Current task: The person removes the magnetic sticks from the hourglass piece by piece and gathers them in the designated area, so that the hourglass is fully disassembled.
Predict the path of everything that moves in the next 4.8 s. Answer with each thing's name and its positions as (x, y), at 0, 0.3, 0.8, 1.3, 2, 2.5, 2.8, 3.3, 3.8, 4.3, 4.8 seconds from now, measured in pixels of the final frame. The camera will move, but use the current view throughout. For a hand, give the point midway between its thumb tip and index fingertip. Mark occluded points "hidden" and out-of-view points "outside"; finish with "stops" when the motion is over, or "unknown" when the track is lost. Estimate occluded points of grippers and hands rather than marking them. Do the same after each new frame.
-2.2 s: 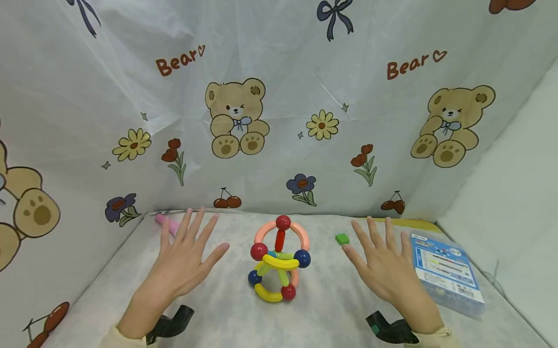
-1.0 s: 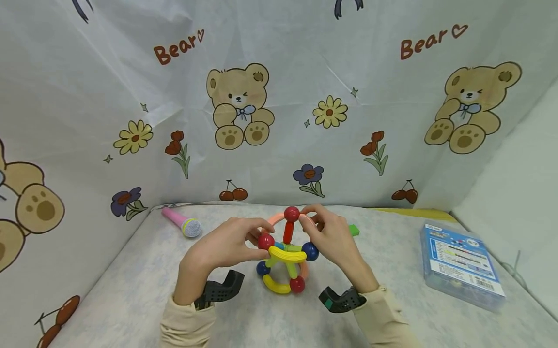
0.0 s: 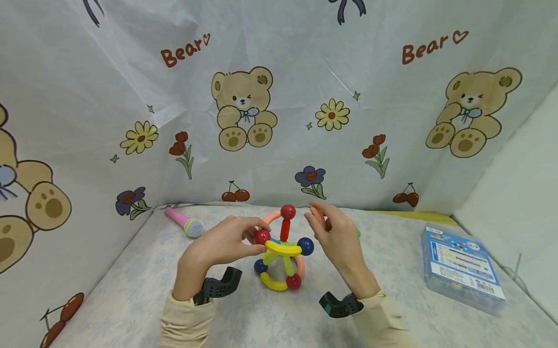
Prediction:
peach curved magnetic stick: (316, 214) (325, 223) (338, 262) (343, 267) (349, 266) stops
blue magnetic ball: (305, 246) (305, 246) (305, 246) (305, 246) (305, 246) (305, 246) (294, 251) (295, 245) (298, 244) (299, 244) (305, 238)
red magnetic ball: (262, 237) (256, 235) (250, 232) (250, 231) (251, 231) stops
left hand: (270, 246) (263, 239) (259, 237) (255, 235) (256, 237) stops
right hand: (310, 211) (321, 217) (338, 252) (345, 259) (346, 241) (304, 248) (289, 255) (291, 247) (293, 247) (294, 248) (302, 241)

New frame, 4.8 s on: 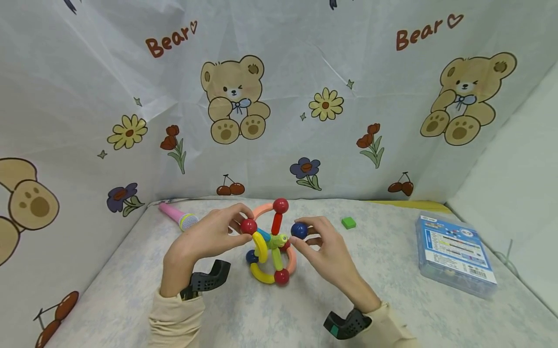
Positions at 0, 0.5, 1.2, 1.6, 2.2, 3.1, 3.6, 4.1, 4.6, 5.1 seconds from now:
blue magnetic ball: (299, 230) (313, 219) (327, 231) stops
yellow curved magnetic stick: (262, 246) (262, 246) (262, 246) (262, 246) (262, 246) (262, 246) (257, 251) (258, 254) (265, 253) (273, 257)
right hand: (297, 232) (316, 220) (330, 230) (330, 230) (317, 221) (266, 256) (261, 255) (259, 258) (262, 257) (271, 261)

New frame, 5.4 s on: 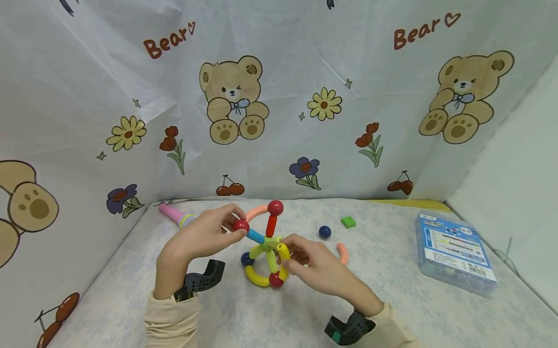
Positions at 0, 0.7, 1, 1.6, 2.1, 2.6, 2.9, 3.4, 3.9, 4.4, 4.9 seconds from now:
yellow curved magnetic stick: (283, 254) (323, 242) (328, 249) (336, 261) (332, 265) stops
red magnetic ball: (276, 208) (276, 208) (276, 208) (276, 208) (276, 208) (276, 208) (276, 208) (296, 221) (300, 225) stops
red magnetic ball: (242, 227) (241, 227) (241, 227) (243, 227) (243, 227) (244, 226) (247, 225) (254, 224) stops
left hand: (248, 229) (249, 229) (249, 229) (251, 229) (251, 229) (252, 229) (255, 228) (263, 228) stops
right hand: (282, 259) (323, 234) (330, 240) (335, 249) (330, 251) (313, 235) (298, 225) (294, 225) (295, 229) (297, 231) (302, 229)

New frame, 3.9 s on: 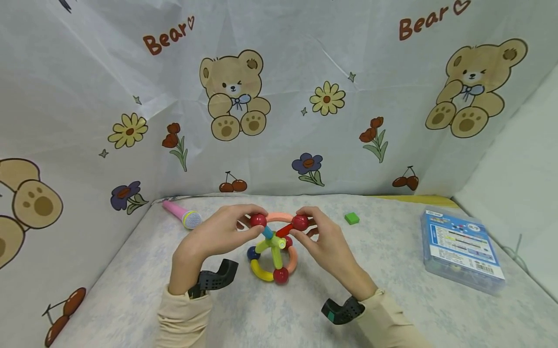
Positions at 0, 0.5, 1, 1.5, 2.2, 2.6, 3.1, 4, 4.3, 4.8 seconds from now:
red magnetic ball: (300, 222) (301, 224) (305, 222) (301, 225) (333, 211) (340, 221) (339, 228) stops
right hand: (297, 226) (299, 227) (304, 225) (299, 228) (335, 211) (343, 221) (344, 227) (335, 211) (315, 216) (279, 226)

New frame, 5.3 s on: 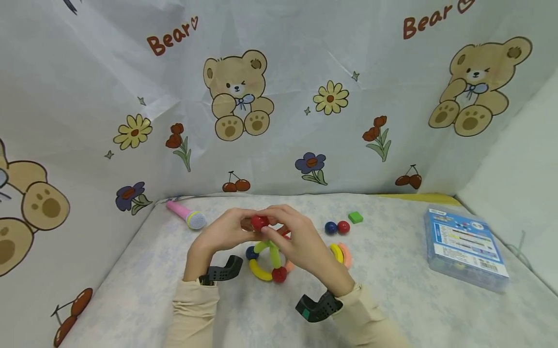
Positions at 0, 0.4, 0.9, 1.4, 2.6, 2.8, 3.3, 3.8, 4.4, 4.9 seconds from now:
red magnetic ball: (260, 222) (261, 224) (274, 215) (285, 210) (296, 215) (296, 215) (312, 202) (330, 199) (352, 215) (359, 227)
right hand: (262, 225) (263, 228) (275, 218) (285, 209) (295, 214) (294, 215) (311, 201) (331, 198) (354, 212) (362, 227)

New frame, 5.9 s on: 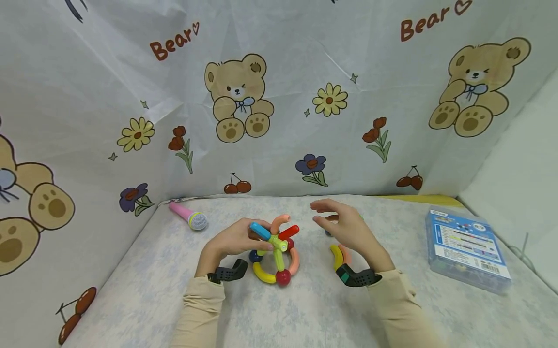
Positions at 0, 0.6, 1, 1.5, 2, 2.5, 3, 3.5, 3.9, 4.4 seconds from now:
peach curved magnetic stick: (278, 222) (279, 226) (286, 215) (314, 214) (332, 228) (357, 251) stops
right hand: (317, 213) (284, 228) (294, 213) (314, 204) (333, 218) (352, 240) (354, 247) (354, 243) (322, 228) (294, 238)

